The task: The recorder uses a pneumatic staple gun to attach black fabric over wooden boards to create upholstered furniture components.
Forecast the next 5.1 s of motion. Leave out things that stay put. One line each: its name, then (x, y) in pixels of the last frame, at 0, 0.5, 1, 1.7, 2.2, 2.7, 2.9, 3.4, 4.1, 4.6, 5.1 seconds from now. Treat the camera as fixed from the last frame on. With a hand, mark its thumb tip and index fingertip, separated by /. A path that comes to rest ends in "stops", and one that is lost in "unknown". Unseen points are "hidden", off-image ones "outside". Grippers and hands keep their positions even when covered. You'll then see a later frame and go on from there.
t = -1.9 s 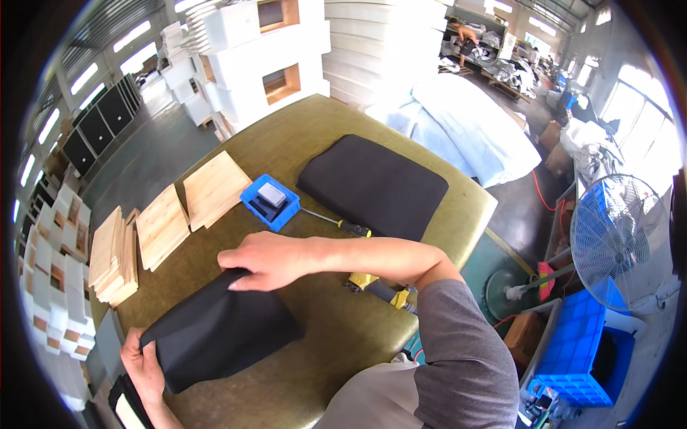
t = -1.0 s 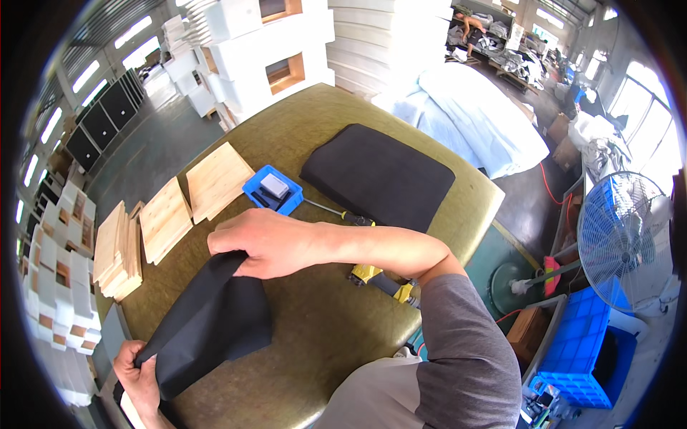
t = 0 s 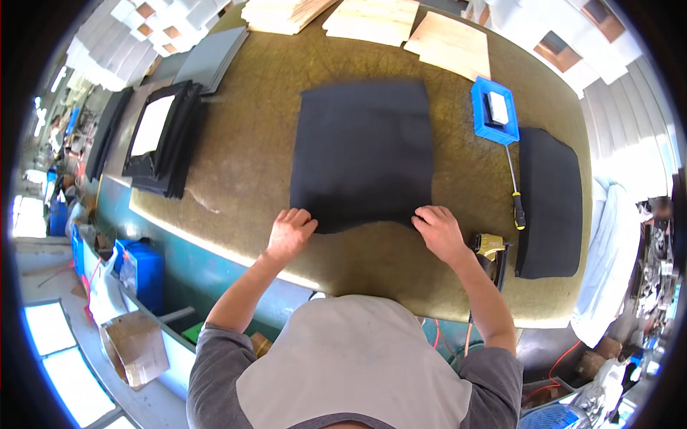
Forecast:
black fabric sheet: (363, 156) (379, 175) (391, 176) (373, 180) stops
plywood board: (451, 45) (451, 45) (451, 45) (451, 45) (451, 45) (455, 51) (460, 52) (479, 29) (465, 101) (387, 177) (380, 178)
left hand: (305, 230)/(315, 222) (323, 254)/(334, 247) (369, 265)/(368, 263) (416, 261)/(430, 244) (426, 272)/(439, 254) (431, 284)/(444, 264) (433, 286)/(446, 266) (434, 283)/(446, 262) (435, 278)/(445, 255) (432, 287)/(440, 266) (432, 287)/(435, 269)
right hand: (424, 227)/(416, 219) (442, 255)/(436, 244) (439, 269)/(438, 252) (446, 257)/(451, 237) (481, 232)/(488, 210) (475, 66)/(492, 73) (472, 77)/(487, 86) (499, 12)/(502, 18) (530, 149)/(526, 145) (446, 223)/(439, 219) (435, 220)/(429, 218)

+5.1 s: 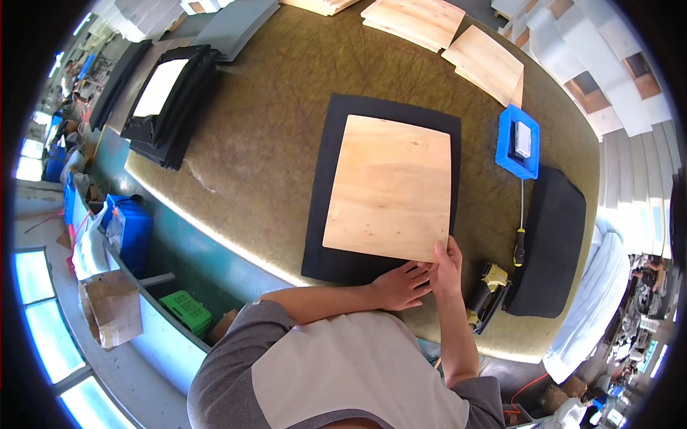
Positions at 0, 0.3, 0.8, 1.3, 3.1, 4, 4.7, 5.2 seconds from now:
black fabric sheet: (322, 188) (322, 188) (322, 188) (322, 188) (325, 180) (319, 234) (321, 238) (321, 227)
plywood board: (391, 187) (391, 188) (389, 188) (388, 189) (386, 206) (388, 200) (381, 201) (390, 202)
yellow pneumatic staple gun: (486, 294) (486, 294) (486, 294) (486, 294) (497, 217) (458, 177) (420, 149) (477, 197)
left hand: (422, 305)/(428, 287) (420, 308)/(429, 289) (413, 310)/(429, 294) (413, 314)/(428, 298) (430, 181)/(431, 164) (361, 158)/(356, 139) (358, 155)/(356, 140) (355, 154)/(353, 140)
right hand: (439, 241)/(433, 238) (438, 241)/(432, 238) (431, 240)/(427, 247) (439, 240)/(451, 249) (486, 229)/(486, 226) (454, 185)/(451, 182) (420, 161)/(421, 161) (470, 201)/(473, 200)

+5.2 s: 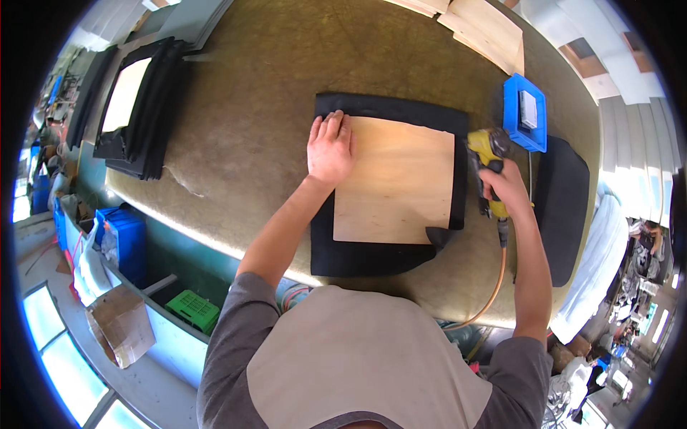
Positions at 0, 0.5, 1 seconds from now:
black fabric sheet: (323, 214) (314, 172) (309, 170)
plywood board: (395, 180) (392, 179) (390, 166)
yellow pneumatic staple gun: (488, 172) (510, 216) (510, 216)
left hand: (352, 131)/(349, 116) (393, 179)/(399, 164) (425, 220)/(434, 196)
right hand: (480, 176)/(482, 174) (427, 260)/(425, 249) (438, 233)/(443, 231)

